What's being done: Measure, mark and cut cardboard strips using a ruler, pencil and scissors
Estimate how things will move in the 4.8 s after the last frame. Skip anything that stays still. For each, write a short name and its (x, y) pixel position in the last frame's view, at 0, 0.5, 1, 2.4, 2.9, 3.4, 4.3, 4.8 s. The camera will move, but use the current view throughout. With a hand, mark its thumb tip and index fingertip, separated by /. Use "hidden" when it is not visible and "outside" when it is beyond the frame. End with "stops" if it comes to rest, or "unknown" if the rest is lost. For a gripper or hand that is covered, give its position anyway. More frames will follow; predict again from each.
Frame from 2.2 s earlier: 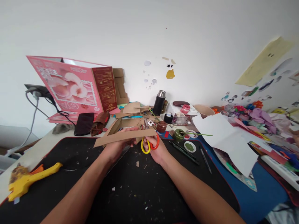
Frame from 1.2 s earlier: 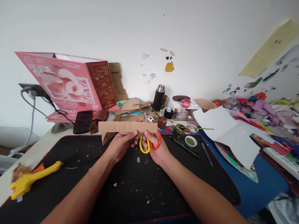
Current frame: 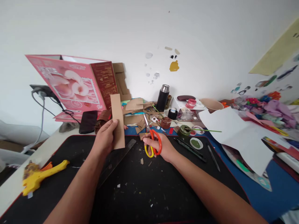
brown cardboard strip: (118, 121) (124, 121) hidden (129, 126) (132, 128) (134, 129) stops
red and yellow scissors: (150, 134) (147, 130) (149, 133) (145, 138) stops
left hand: (120, 119)/(121, 123) (127, 120)/(127, 123) unknown
right hand: (142, 139)/(144, 140) (144, 128)/(145, 132) (146, 131)/(145, 133) (143, 137)/(136, 133) (138, 141)/(135, 137) (137, 140)/(134, 136) (138, 138)/(133, 139) (138, 138)/(132, 139)

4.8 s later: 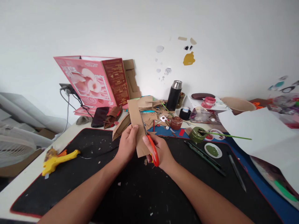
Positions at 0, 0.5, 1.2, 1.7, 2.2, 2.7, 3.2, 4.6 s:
red and yellow scissors: (149, 139) (149, 139) (149, 138) (149, 138) (149, 137) (155, 133) (152, 137) (151, 139)
right hand: (141, 136)/(137, 137) (141, 137)/(137, 137) (140, 136)/(140, 141) (140, 136)/(143, 142) (139, 136)/(145, 144) (151, 128)/(149, 137) (148, 133)/(146, 142) (143, 135)/(147, 146)

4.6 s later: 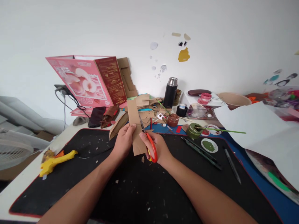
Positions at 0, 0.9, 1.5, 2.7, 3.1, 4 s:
brown cardboard strip: (136, 128) (137, 129) (138, 129) (124, 123) (119, 119) (145, 158)
red and yellow scissors: (147, 136) (146, 137) (146, 137) (147, 135) (146, 137) (163, 123)
left hand: (138, 124)/(137, 130) (138, 125)/(138, 129) (137, 125)/(137, 129) (130, 119)/(131, 124) (126, 117)/(128, 121) (142, 153)/(145, 153)
right hand: (139, 133)/(144, 144) (137, 134)/(141, 144) (137, 133)/(145, 145) (147, 129)/(141, 137) (140, 132)/(143, 142) (157, 119)/(157, 127)

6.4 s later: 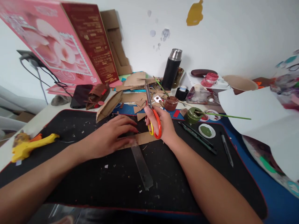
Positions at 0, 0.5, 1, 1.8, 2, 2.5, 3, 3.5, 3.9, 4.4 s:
clear plastic ruler: (140, 161) (144, 142) (146, 135) (140, 145) (132, 147) (128, 145) stops
left hand: (134, 138)/(139, 134) (129, 134)/(136, 129) (127, 134)/(139, 131) (122, 139)/(139, 134) (122, 137)/(136, 138) (128, 137)/(136, 131) (130, 139)/(136, 132) (129, 138)/(135, 132) (129, 138)/(132, 132) (130, 138)/(132, 133)

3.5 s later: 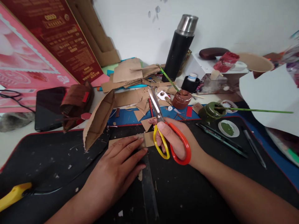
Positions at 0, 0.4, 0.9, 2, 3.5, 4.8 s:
red and yellow scissors: (163, 126) (163, 126) (163, 127) (175, 119) (179, 117) (169, 124)
clear plastic ruler: (148, 182) (148, 183) (148, 182) (148, 186) (165, 217) (172, 222)
left hand: (142, 162)/(148, 151) (142, 162)/(144, 153) (142, 162)/(144, 153) (142, 162)/(144, 154) (145, 190)/(145, 175) (159, 187)/(152, 168)
right hand: (156, 123)/(149, 130) (155, 123)/(149, 129) (155, 123)/(155, 136) (170, 113)/(158, 117) (170, 113)/(166, 121) (161, 123)/(155, 122)

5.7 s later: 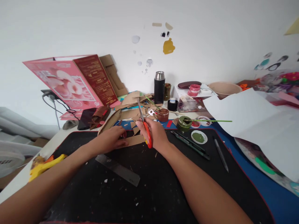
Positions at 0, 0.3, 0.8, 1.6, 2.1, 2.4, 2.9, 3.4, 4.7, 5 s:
brown cardboard strip: (129, 142) (128, 141) (105, 106) (113, 89) (111, 88) (110, 87) (112, 86) stops
red and yellow scissors: (144, 125) (145, 124) (145, 124) (139, 128) (139, 131) stops
left hand: (128, 141)/(125, 138) (126, 140)/(120, 138) (107, 108)/(104, 110) (114, 94)/(116, 99) (112, 93)/(113, 98) (113, 93)/(113, 98) (115, 93)/(115, 98) stops
right hand: (135, 122)/(137, 125) (136, 120)/(137, 125) (136, 120)/(137, 126) (137, 125)/(130, 124) (131, 126)/(129, 129) (129, 128)/(130, 130) (128, 129)/(129, 129) stops

